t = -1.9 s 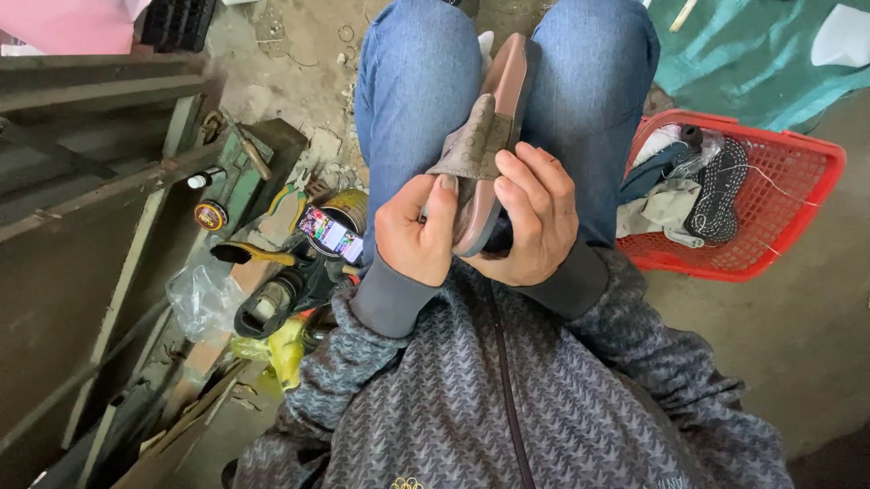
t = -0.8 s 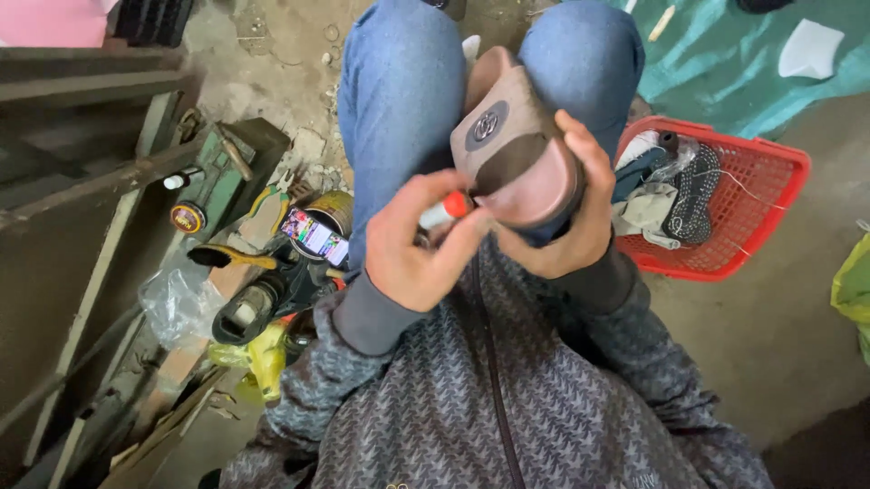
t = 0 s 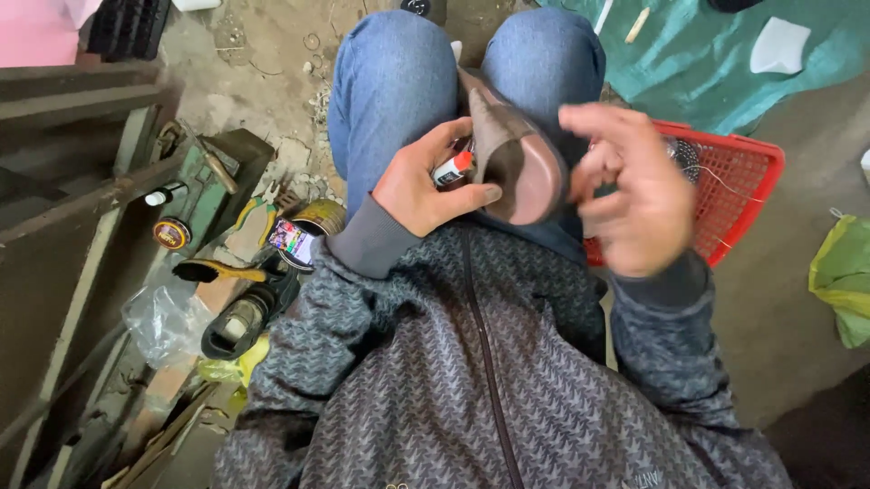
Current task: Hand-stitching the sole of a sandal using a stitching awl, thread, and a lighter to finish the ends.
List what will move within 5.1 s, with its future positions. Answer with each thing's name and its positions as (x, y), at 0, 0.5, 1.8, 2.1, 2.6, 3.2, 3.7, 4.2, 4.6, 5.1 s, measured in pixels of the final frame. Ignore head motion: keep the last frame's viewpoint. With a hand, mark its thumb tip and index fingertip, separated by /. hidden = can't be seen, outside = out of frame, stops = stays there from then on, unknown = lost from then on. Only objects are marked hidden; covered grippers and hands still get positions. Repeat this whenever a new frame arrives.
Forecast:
brown slide sandal: (508, 147) (551, 141) (555, 146) (563, 144) (661, 106) (603, 144) (609, 136) (598, 132) (589, 142) (578, 156)
small red-topped lighter: (453, 168) (489, 105) (495, 100) (493, 112) (466, 167) (414, 151) (444, 177) (386, 138) (449, 171) (456, 176)
left hand: (491, 195)/(473, 124) (531, 138)/(505, 127) (534, 134)/(507, 125) (546, 156)/(507, 128) (513, 182)/(526, 123) (464, 162)/(461, 135) (487, 194)/(500, 112) (433, 137)/(404, 96) (443, 162)/(468, 174) (449, 163)/(468, 185)
right hand: (594, 205)/(576, 117) (618, 141)/(583, 119) (622, 137)/(614, 175) (606, 126)/(583, 156) (538, 198)/(566, 193) (575, 187)/(563, 177) (563, 201)/(547, 206) (539, 190)/(527, 198) (518, 200)/(512, 204) (510, 206)/(503, 209)

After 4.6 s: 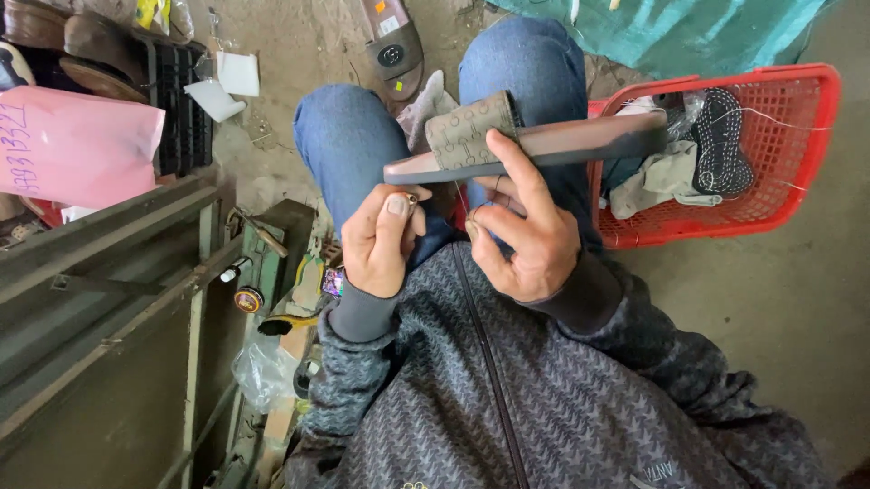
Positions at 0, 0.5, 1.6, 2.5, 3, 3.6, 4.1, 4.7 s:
brown slide sandal: (523, 143) (522, 157) (515, 154) (528, 153) (533, 171) (529, 165) (505, 157) (501, 160)
small red-topped lighter: (406, 202) (416, 204) (440, 192) (383, 197) (386, 209) (362, 213) (339, 219) (341, 217)
piece of dark thread: (464, 201) (459, 212) (485, 202) (337, 218) (347, 222) (329, 232) (314, 242) (314, 239)
left hand: (395, 197)/(427, 199) (405, 196)/(433, 209) (426, 184)/(457, 193) (389, 196)/(376, 148) (406, 208)/(401, 182) (387, 210)/(382, 186) (364, 210)/(362, 192) (360, 206)/(366, 187)
right hand: (465, 218)/(466, 221) (466, 223)/(463, 226) (473, 228)/(475, 222) (499, 233)/(504, 233) (588, 234)/(556, 195) (580, 199)/(565, 155) (577, 191)/(565, 131) (579, 187)/(548, 138)

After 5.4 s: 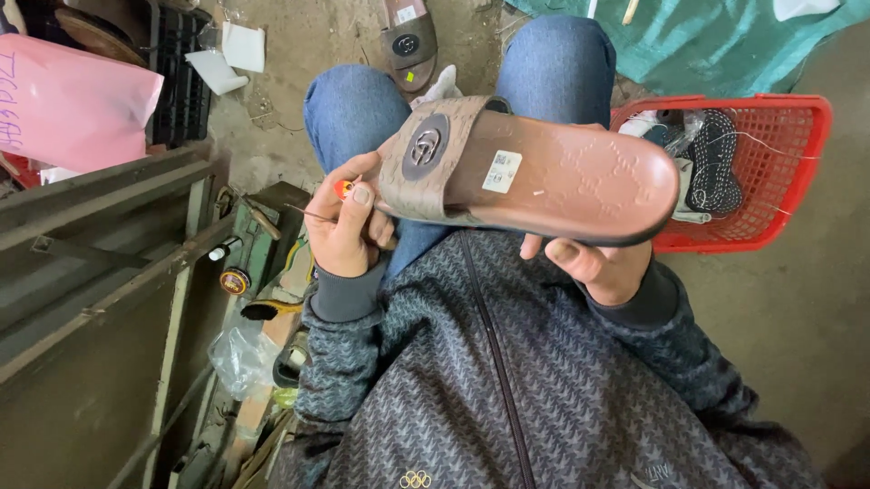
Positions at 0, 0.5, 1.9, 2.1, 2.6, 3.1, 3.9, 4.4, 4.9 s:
brown slide sandal: (519, 174) (491, 202) (460, 241) (468, 219) (492, 164) (477, 184) (455, 214) (450, 210) (441, 202)
small red-topped lighter: (345, 190) (331, 188) (337, 199) (337, 193) (354, 188) (362, 195) (344, 194) (341, 193) (333, 196)
piece of dark thread: (311, 215) (302, 207) (308, 223) (311, 218) (326, 211) (332, 217) (317, 218) (315, 219) (307, 220)
left hand: (360, 185)/(366, 158) (356, 191)/(358, 147) (374, 199)/(362, 163) (359, 189)/(357, 154) (381, 183)/(384, 160) (393, 192)/(396, 168) (372, 193)/(368, 162) (370, 190)/(362, 170) (359, 191)/(351, 162)
right hand: (555, 248)/(582, 165) (554, 323)/(551, 151) (514, 218)/(461, 215) (533, 191)/(472, 214) (577, 153)/(488, 165) (553, 211)/(525, 174) (515, 230)/(466, 190) (502, 222)/(483, 174) (483, 233)/(475, 164)

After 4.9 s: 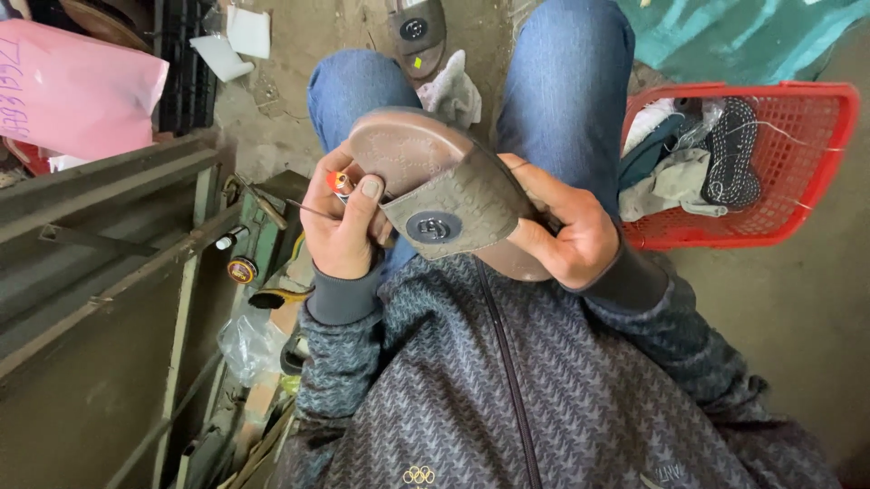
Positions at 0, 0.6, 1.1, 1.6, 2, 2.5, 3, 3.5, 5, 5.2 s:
brown slide sandal: (453, 194) (446, 195) (449, 203) (497, 178) (498, 177) (576, 143) (616, 124) (666, 138) (633, 154) (636, 149)
small red-topped lighter: (340, 185) (382, 236) (331, 212) (340, 200) (331, 213) (342, 213) (290, 198) (272, 209) (279, 195) (279, 195)
left hand: (368, 180)/(359, 149) (403, 213)/(414, 178) (365, 193)/(362, 162) (385, 196)/(382, 173) (390, 198)/(383, 179) (406, 187)/(394, 157) (308, 194)/(302, 190) (283, 206)/(280, 212) (457, 184)/(477, 137) (463, 184)/(483, 137)
right hand: (496, 228)/(490, 156) (495, 220)/(470, 183) (537, 223)/(527, 175) (600, 182)/(601, 89) (635, 141)/(612, 73) (588, 159)/(598, 130) (676, 128)/(674, 83) (735, 118)/(741, 97) (695, 126)/(670, 128) (696, 124)/(666, 114)

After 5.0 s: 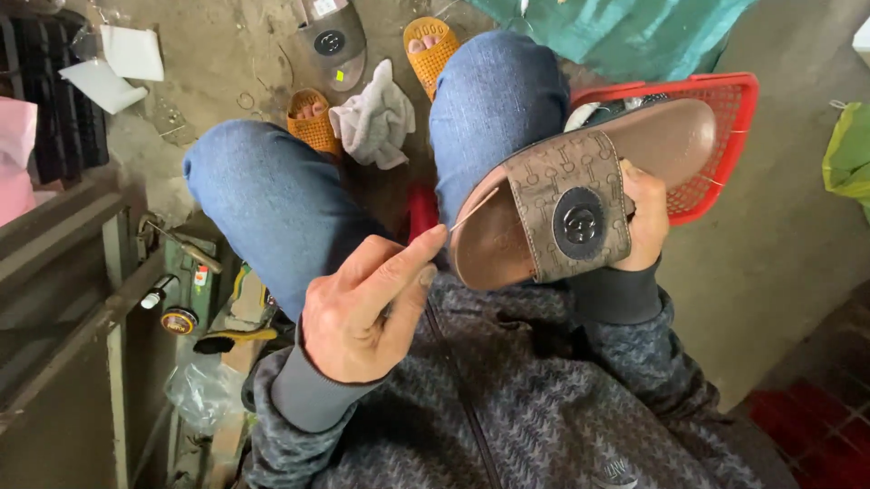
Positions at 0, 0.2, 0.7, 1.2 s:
brown slide sandal: (582, 197) (585, 194) (601, 182) (591, 177)
stitching awl: (438, 238) (446, 237) (406, 253) (409, 258)
left hand: (421, 275)/(436, 232) (427, 275)/(443, 230) (406, 264)/(420, 225) (412, 266)/(425, 233)
right hand: (636, 168)/(614, 172) (638, 170)/(609, 160) (687, 160)/(657, 138) (703, 140)/(623, 130)

